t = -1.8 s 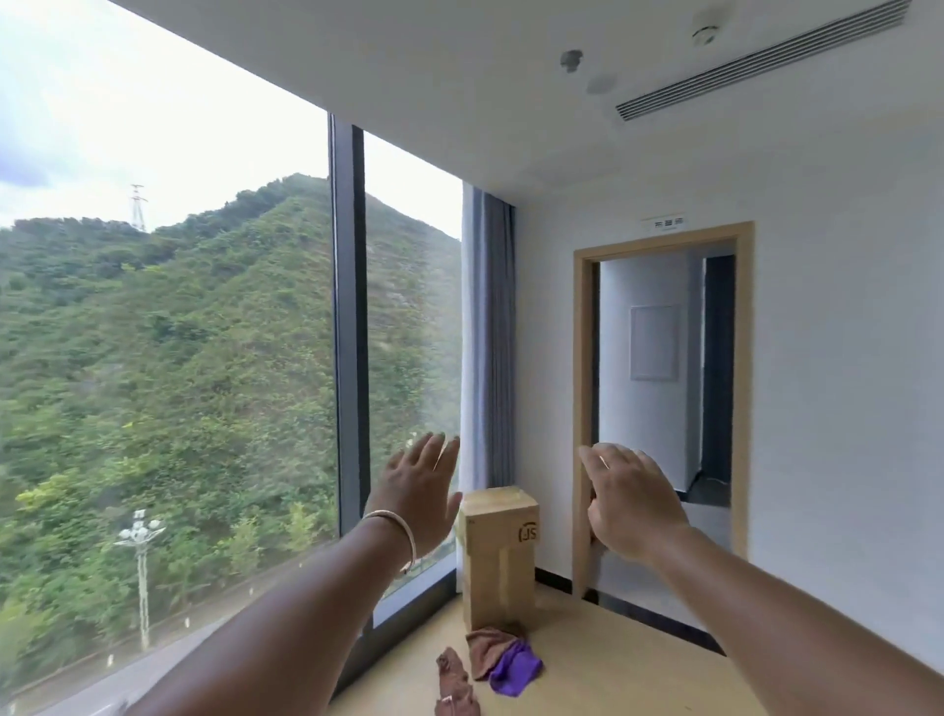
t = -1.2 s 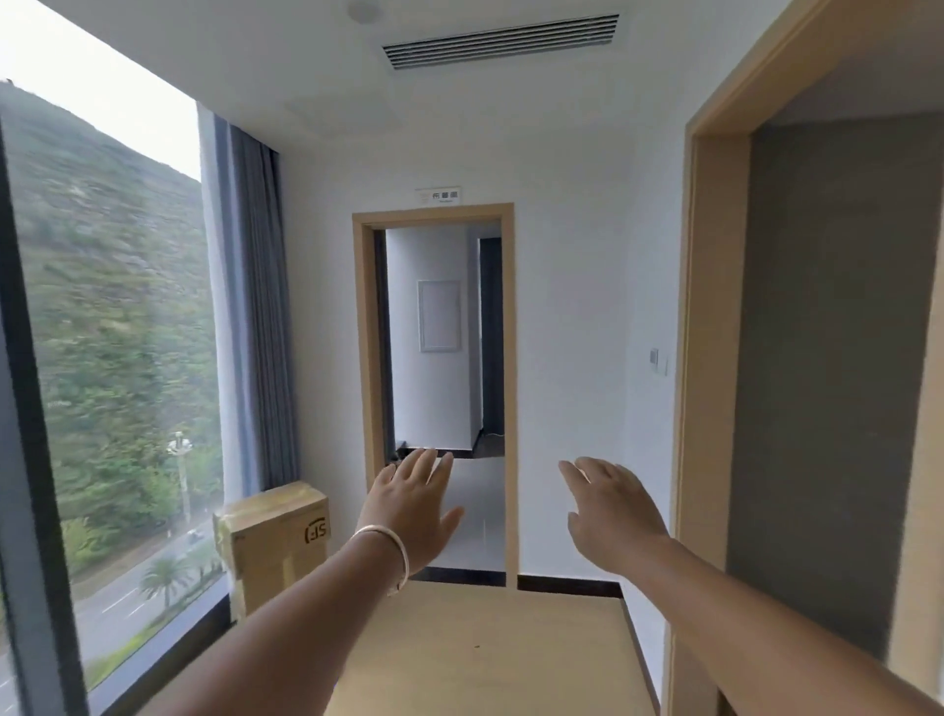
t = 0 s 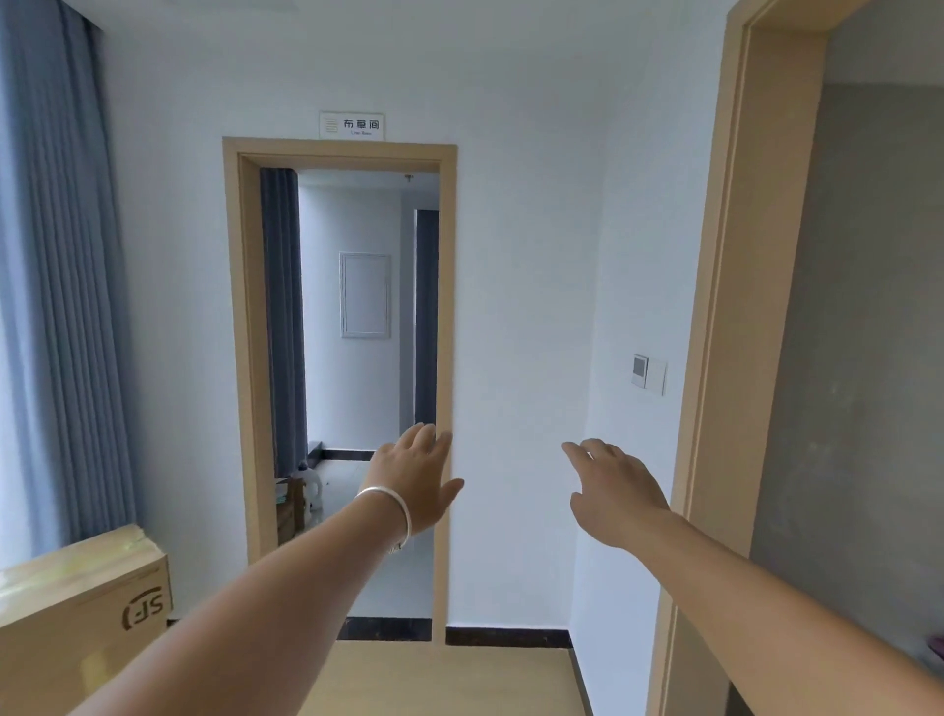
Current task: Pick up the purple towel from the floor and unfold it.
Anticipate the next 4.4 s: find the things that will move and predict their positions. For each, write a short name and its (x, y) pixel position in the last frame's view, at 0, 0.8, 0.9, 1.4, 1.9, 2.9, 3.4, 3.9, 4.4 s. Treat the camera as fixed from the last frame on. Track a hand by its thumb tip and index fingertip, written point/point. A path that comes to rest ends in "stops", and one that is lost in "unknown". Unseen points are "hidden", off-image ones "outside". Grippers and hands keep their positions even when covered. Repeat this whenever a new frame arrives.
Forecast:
left hand: (461, 473)/(446, 429) (496, 402)/(488, 379) (489, 394)/(481, 373) (424, 393)/(415, 376) (307, 398)/(291, 384) (27, 608)/outside outside outside outside
right hand: (580, 483)/(568, 436) (565, 411)/(555, 388) (555, 399)/(547, 378) (474, 391)/(466, 376) (350, 389)/(337, 376) (90, 560)/(58, 562) outside outside outside

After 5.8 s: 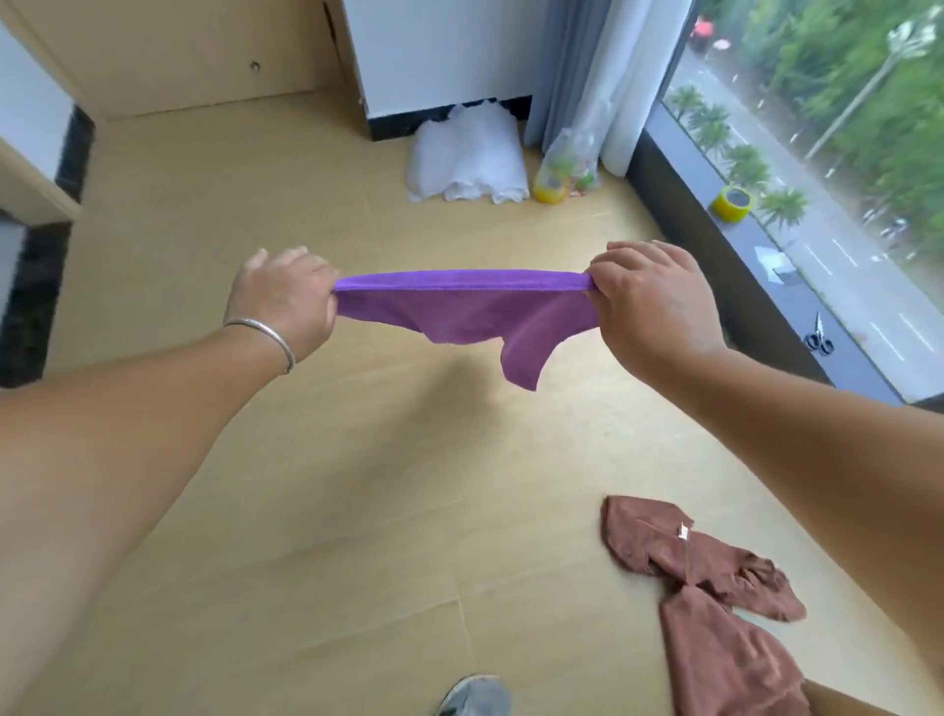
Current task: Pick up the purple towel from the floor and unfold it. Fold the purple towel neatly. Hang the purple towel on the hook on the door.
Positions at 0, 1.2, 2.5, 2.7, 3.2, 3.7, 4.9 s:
purple towel: (479, 307) (432, 632) (428, 560) (421, 529) (419, 542) (420, 549) hidden
left hand: (322, 289)/(323, 291) outside (407, 561)/(394, 529) (400, 524)/(387, 494) (401, 594)/(396, 556) (388, 598)/(387, 574) unknown
right hand: (599, 284)/(596, 291) outside (462, 549)/(465, 518) (455, 515)/(458, 484) (472, 577)/(464, 543) (477, 575)/(472, 550) unknown

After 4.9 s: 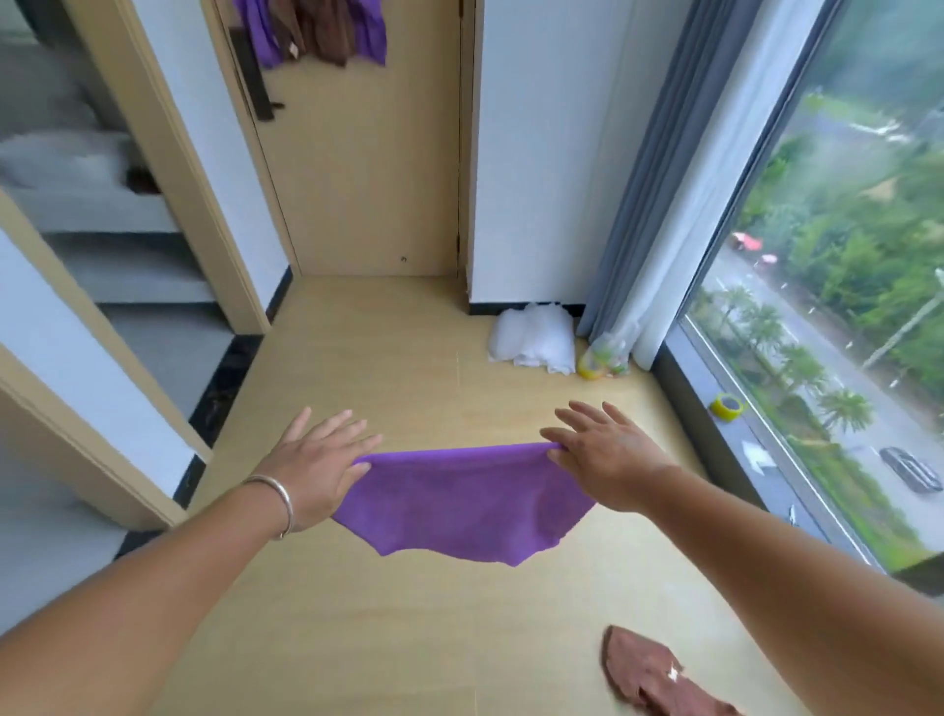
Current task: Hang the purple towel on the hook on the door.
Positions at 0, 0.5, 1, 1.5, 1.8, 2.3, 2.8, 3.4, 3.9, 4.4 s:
purple towel: (460, 502) (431, 301) (329, 175) (332, 117) (377, 73) (361, 46) (337, 25) (376, 21) (388, 29) (383, 21)
left hand: (363, 457)/(378, 429) (267, 111)/(293, 84) outside outside outside outside outside outside outside outside
right hand: (550, 447)/(540, 426) (600, 109)/(582, 96) outside outside outside outside outside outside outside outside

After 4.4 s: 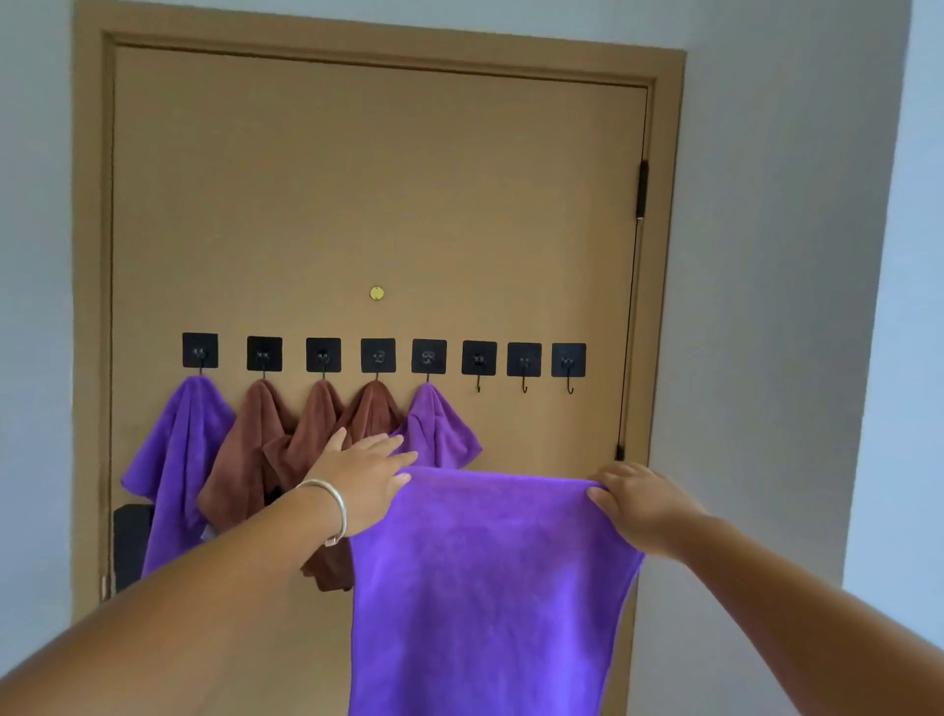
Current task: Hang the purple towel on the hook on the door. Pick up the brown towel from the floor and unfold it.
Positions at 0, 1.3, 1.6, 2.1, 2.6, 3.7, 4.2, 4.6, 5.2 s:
purple towel: (484, 590) (484, 445) (482, 467) (489, 458) (489, 458) hidden hidden hidden hidden
left hand: (403, 470)/(414, 445) (435, 388)/(450, 377) (457, 432)/(463, 425) (500, 385)/(503, 374) (567, 404)/(577, 378) outside unknown
right hand: (587, 483)/(582, 479) (512, 391)/(501, 385) (493, 428)/(486, 411) (543, 428)/(537, 418) (624, 409)/(629, 385) unknown

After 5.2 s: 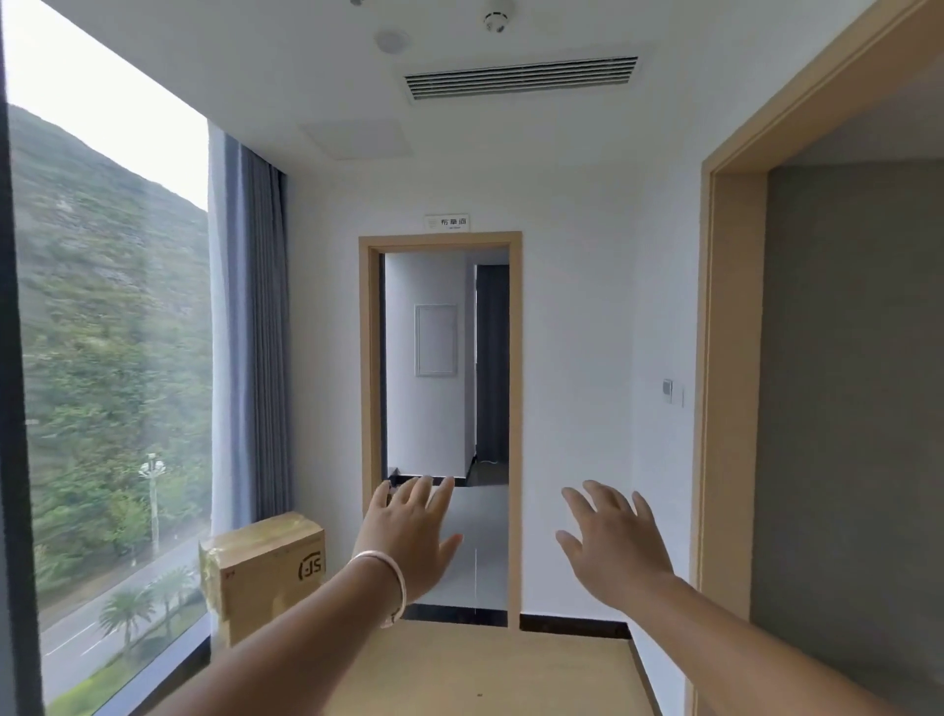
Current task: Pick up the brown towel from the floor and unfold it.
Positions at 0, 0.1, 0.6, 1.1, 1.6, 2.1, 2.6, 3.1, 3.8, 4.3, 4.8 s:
left hand: (463, 529)/(450, 468) (464, 525)/(454, 469) (488, 468)/(481, 435) (520, 429)/(515, 406) (505, 398)/(502, 381) (486, 405)/(483, 391) (453, 403)/(446, 392) (378, 413)/(368, 400) (274, 446)/(257, 437) (249, 544)/(225, 546) (277, 665)/(256, 678)
right hand: (561, 523)/(565, 482) (554, 515)/(557, 477) (551, 458)/(554, 435) (562, 425)/(565, 409) (539, 400)/(544, 388) (517, 401)/(519, 393) (477, 396)/(475, 388) (403, 404)/(398, 396) (297, 438)/(286, 429) (262, 524)/(242, 522) (286, 632)/(267, 637)

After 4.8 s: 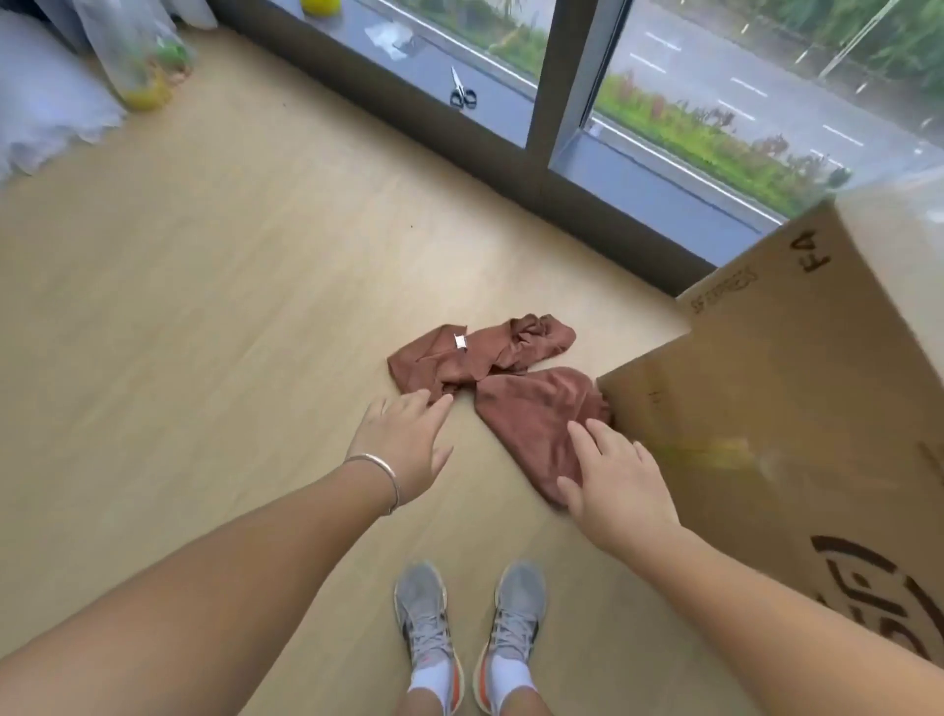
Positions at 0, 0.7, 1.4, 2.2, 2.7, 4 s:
brown towel with white tag: (475, 351) (475, 351) (461, 367) (207, 333) outside (318, 559)
left hand: (450, 439)/(448, 388) (411, 380)/(401, 358) (419, 365)/(411, 354) (45, 385)/(59, 394) outside (320, 670)/(312, 637)
right hand: (558, 469)/(573, 414) (474, 398)/(480, 373) (453, 362)/(471, 341) (156, 259)/(163, 274) outside (397, 564)/(374, 552)

